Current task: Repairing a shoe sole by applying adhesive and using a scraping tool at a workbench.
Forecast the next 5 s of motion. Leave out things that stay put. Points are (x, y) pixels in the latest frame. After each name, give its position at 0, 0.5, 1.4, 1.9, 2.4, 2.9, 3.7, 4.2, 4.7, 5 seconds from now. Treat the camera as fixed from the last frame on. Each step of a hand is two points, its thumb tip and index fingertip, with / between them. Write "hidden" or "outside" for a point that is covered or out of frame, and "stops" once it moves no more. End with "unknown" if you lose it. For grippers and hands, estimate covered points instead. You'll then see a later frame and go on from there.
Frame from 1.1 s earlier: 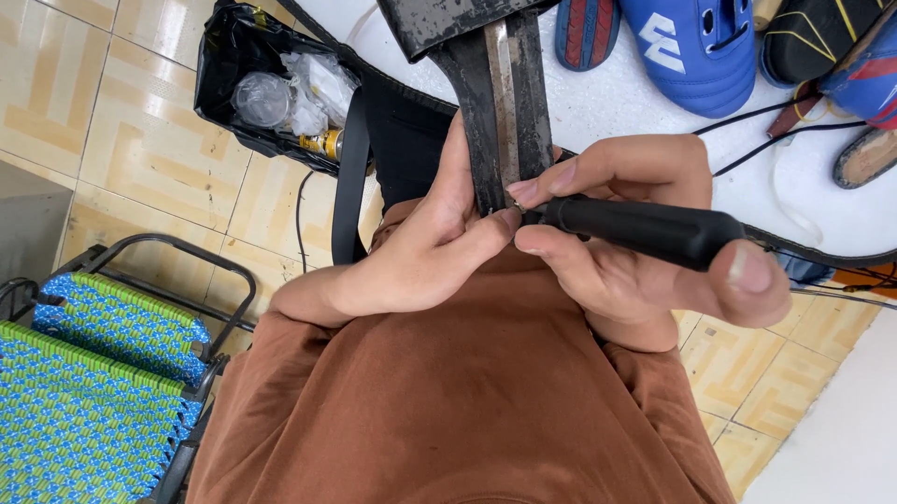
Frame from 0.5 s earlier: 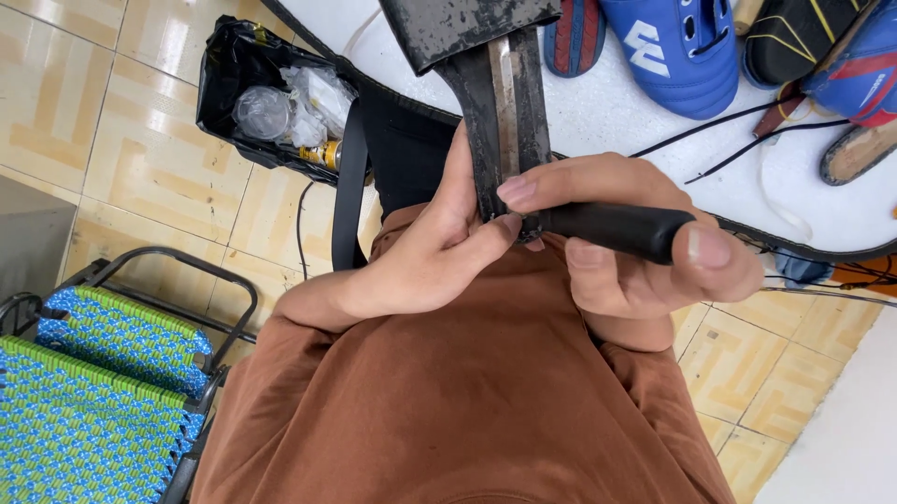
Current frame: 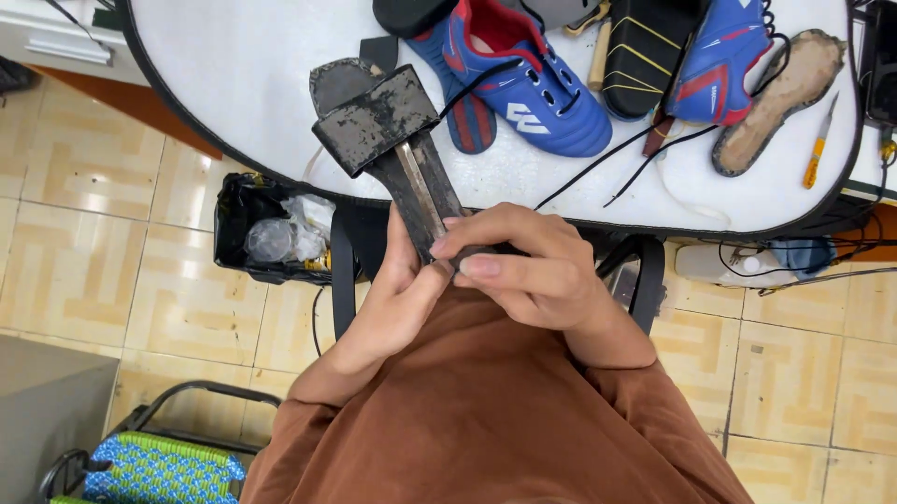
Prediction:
worn black sandal with metal shank: (397, 151) (407, 153) (401, 146) (411, 137) (430, 142) (438, 144) (458, 143) (466, 151) (443, 147) (441, 111)
black-handled screwdriver tool: (484, 253) (499, 267) (512, 302) (471, 311) (477, 300) (482, 299) (493, 301) (498, 300) (492, 294) (481, 230)
left hand: (438, 255)/(407, 175) (446, 259)/(420, 179) (451, 276)/(452, 197) (427, 207)/(458, 204) (449, 211)/(460, 208) (456, 217)/(473, 199) (473, 220)/(491, 214) (483, 223)/(501, 217) (467, 215)/(482, 211) (456, 180)/(472, 171)
right hand: (458, 273)/(460, 272) (473, 296)/(488, 277) (515, 301)/(557, 324) (508, 348)/(497, 348) (464, 327)/(465, 281) (454, 313)/(468, 279) (479, 308)/(494, 284) (483, 311)/(504, 321) (503, 337)/(480, 345) (466, 260)/(452, 254)

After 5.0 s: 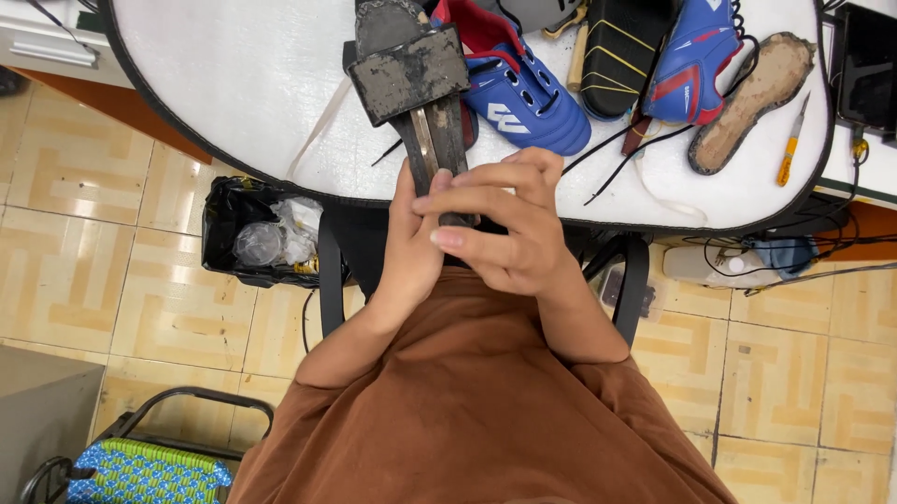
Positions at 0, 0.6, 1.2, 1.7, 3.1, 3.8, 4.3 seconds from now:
worn black sandal with metal shank: (418, 109) (428, 108) (430, 111) (430, 111) (426, 85) (409, 114) (369, 133)
black-handled screwdriver tool: (454, 221) hidden hidden (466, 209) (439, 208) (425, 214) (399, 207)
left hand: (434, 177)/(451, 168) (440, 161)/(458, 152) (443, 167)/(459, 157) (444, 170)/(463, 165) (391, 143)/(393, 102) (365, 150)/(404, 138) (331, 152)/(378, 136)
right hand: (440, 252)/(425, 245) (439, 206)/(451, 185) (450, 217)/(449, 205) (452, 228)/(433, 219) (457, 227)/(455, 212) (433, 228)/(442, 195) (434, 189)/(411, 176)

